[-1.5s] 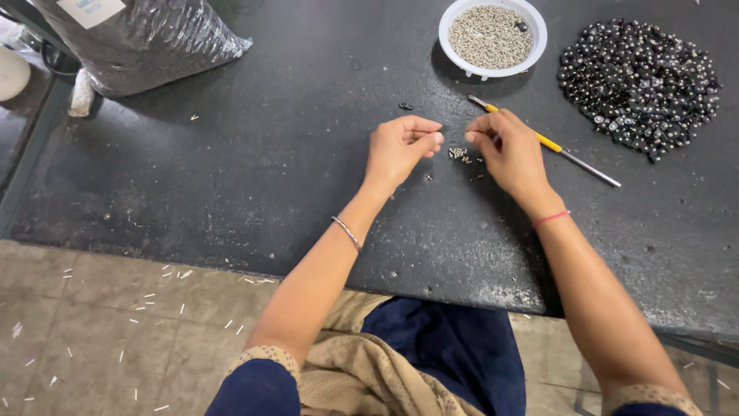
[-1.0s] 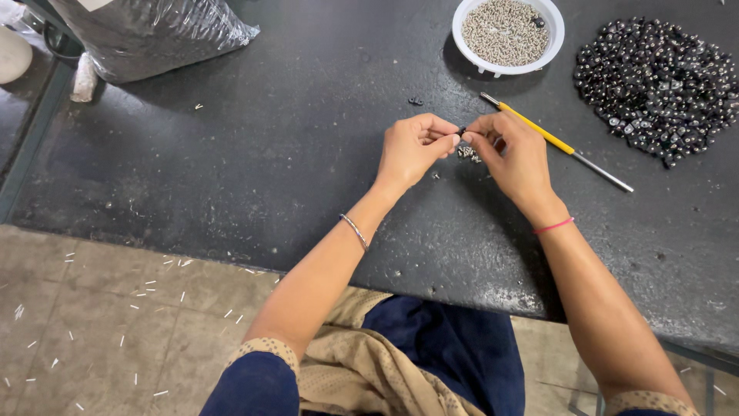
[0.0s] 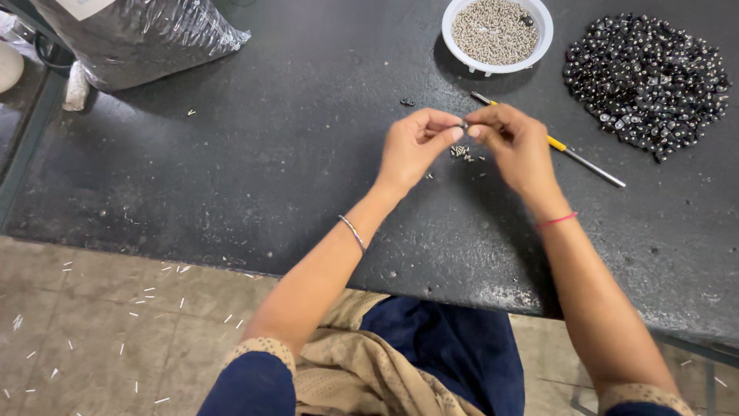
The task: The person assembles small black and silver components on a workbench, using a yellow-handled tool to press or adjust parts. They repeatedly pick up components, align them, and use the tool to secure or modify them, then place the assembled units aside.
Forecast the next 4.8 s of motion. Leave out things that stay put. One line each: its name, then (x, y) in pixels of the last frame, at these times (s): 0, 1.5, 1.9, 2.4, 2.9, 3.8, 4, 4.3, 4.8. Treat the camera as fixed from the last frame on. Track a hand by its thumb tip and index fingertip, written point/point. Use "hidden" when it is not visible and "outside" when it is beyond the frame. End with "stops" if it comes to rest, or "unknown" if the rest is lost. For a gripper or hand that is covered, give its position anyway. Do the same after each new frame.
small black plastic component: (464, 126) (409, 77) (416, 99) (423, 105) hidden hidden hidden hidden hidden
small black plastic component: hidden hidden hidden hidden (364, 108) (379, 81) (400, 82) (411, 86) (417, 90)
left hand: (458, 131)/(457, 123) (404, 85)/(404, 78) (415, 107)/(410, 102) (418, 108)/(414, 102) (345, 55)/(343, 48) (378, 84)/(377, 88) (393, 82)/(399, 84) (406, 96)/(408, 88) (417, 101)/(417, 96)
right hand: (474, 132)/(474, 121) (425, 73)/(424, 69) (423, 99)/(425, 94) (433, 100)/(430, 97) (596, 47)/(615, 22) (431, 112)/(427, 100) (430, 106)/(432, 101) (432, 93)/(437, 90) (426, 95)/(436, 89)

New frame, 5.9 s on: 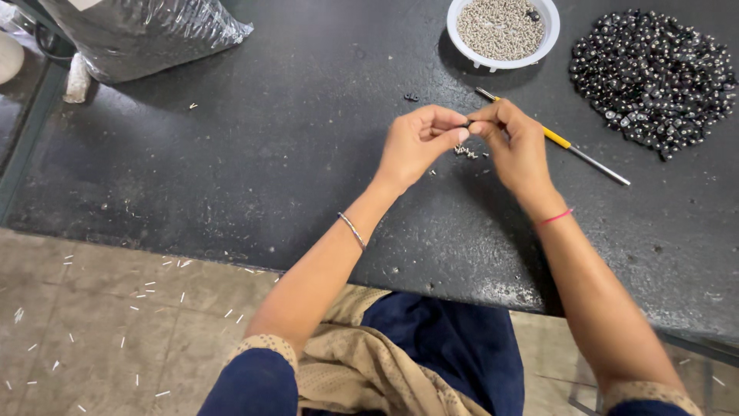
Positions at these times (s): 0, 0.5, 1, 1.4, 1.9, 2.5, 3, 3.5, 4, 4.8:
yellow-handled metal screwdriver: (553, 136) (553, 136) (553, 136) (553, 136) (553, 136) (553, 136) (553, 136) (553, 136) (553, 136) (536, 130)
small black plastic component: (468, 124) (443, 109) (432, 107) (426, 99) (440, 106) (462, 126) (463, 127) (462, 135) (459, 141) (427, 112)
left hand: (463, 134)/(462, 122) (434, 111)/(431, 105) (421, 106)/(425, 100) (418, 105)/(425, 94) (437, 114)/(440, 107) (457, 134)/(454, 131) (458, 136)/(456, 134) (460, 143)/(454, 140) (457, 151)/(449, 149) (422, 114)/(430, 104)
right hand: (473, 126)/(476, 121) (493, 158)/(493, 147) (489, 144)/(493, 138) (498, 128)/(494, 116) (482, 124)/(482, 116) (473, 127)/(475, 121) (473, 126)/(474, 123) (473, 134)/(466, 125) (470, 141)/(463, 136) (504, 115)/(510, 108)

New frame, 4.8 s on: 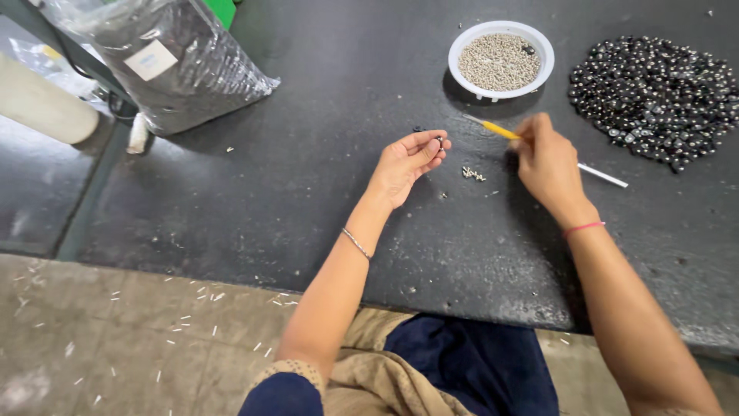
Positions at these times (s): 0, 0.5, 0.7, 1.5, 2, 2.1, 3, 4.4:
yellow-handled metal screwdriver: (545, 150) (527, 155) (530, 156) (527, 162) (527, 159) (528, 161) (528, 158) (526, 146)
right hand: (514, 139)/(520, 133) (483, 154)/(484, 143) (483, 156)/(485, 146) (485, 154)/(483, 148) (490, 153)/(487, 153) (484, 158)/(491, 152) (496, 149)/(492, 147) (499, 145)/(500, 142)

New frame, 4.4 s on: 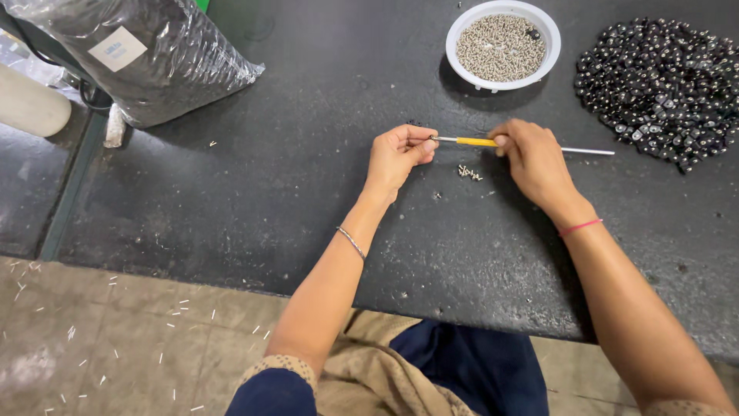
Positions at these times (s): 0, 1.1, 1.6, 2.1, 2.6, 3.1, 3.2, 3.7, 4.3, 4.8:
yellow-handled metal screwdriver: (524, 146) (524, 153) (526, 154) (527, 152) (526, 154) (527, 154) (527, 155) (510, 162) (487, 157) (488, 157)
small black plastic component: (432, 138) (429, 139) (427, 136) (427, 136) (428, 137) (428, 139) (429, 139) (408, 144) (378, 132) (384, 134)
left hand: (434, 143)/(435, 132) (428, 144)/(432, 132) (424, 137)/(428, 126) (424, 135)/(427, 126) (424, 135)/(427, 127) (425, 138)/(426, 132) (427, 139)/(427, 133) (400, 147)/(404, 135) (380, 134)/(375, 133) (385, 142)/(383, 134)
right hand: (495, 141)/(497, 138) (495, 148)/(495, 141) (488, 156)/(492, 144) (489, 157)/(492, 146) (490, 158)/(493, 147) (492, 159)/(493, 149) (491, 160)/(492, 150) (476, 167)/(473, 156) (456, 162)/(462, 149) (460, 166)/(467, 149)

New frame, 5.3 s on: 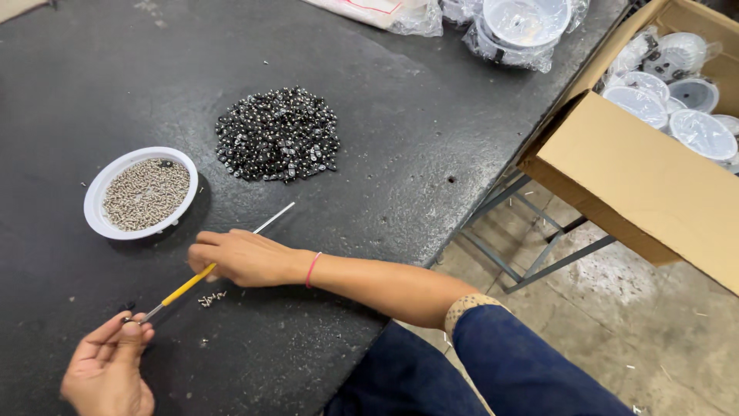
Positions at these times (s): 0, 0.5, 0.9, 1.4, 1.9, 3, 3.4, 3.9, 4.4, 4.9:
yellow-handled metal screwdriver: (216, 263) (215, 264) (214, 264) (216, 263) (231, 252) (260, 223) stops
small black plastic component: (129, 320) (123, 324) (119, 325) (121, 324) (146, 314) (176, 281) (208, 283) hidden hidden hidden
small black plastic component: (127, 306) (127, 306) (127, 306) (127, 306) (127, 306) (127, 306) (127, 306) (127, 306) (144, 308) (152, 298)
left hand: (136, 321)/(129, 318) (136, 310)/(132, 305) (121, 320)/(117, 316) (125, 328)/(117, 327) (147, 318)/(137, 306) (171, 288)/(172, 269) (202, 288)/(185, 267) (90, 314)/(77, 303) (150, 303)/(151, 293) (167, 294)/(163, 283)
right hand: (210, 282)/(199, 266) (207, 281)/(199, 272) (203, 289)/(197, 273) (203, 286)/(197, 273) (216, 279)/(211, 268) (227, 226)/(221, 219) (215, 271)/(208, 267) (248, 169)/(242, 165) (232, 246)/(224, 241) (238, 273)/(227, 271)

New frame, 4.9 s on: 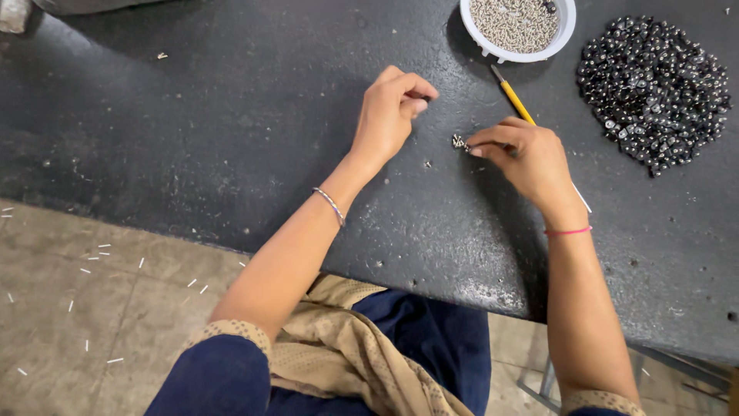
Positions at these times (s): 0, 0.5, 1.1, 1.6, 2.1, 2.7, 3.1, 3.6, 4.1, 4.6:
small black plastic component: (427, 99) (457, 118) (463, 118) (467, 120) (472, 130) (458, 95) (452, 96) (465, 112) (465, 116) (470, 125)
left hand: (420, 105)/(430, 95) (453, 123)/(459, 111) (462, 124)/(460, 118) (462, 128)/(460, 122) (463, 136)/(466, 131) (455, 103)/(456, 93) (449, 101)/(449, 97) (461, 121)/(461, 111) (462, 127)/(462, 119) (462, 132)/(463, 128)
right hand: (476, 153)/(472, 141) (489, 121)/(493, 118) (487, 122)/(487, 112) (478, 124)/(484, 118) (482, 131)/(482, 125) (481, 128)/(478, 114) (473, 131)/(468, 121) (477, 116)/(484, 110) (475, 121)/(483, 116) (476, 128)/(475, 119)

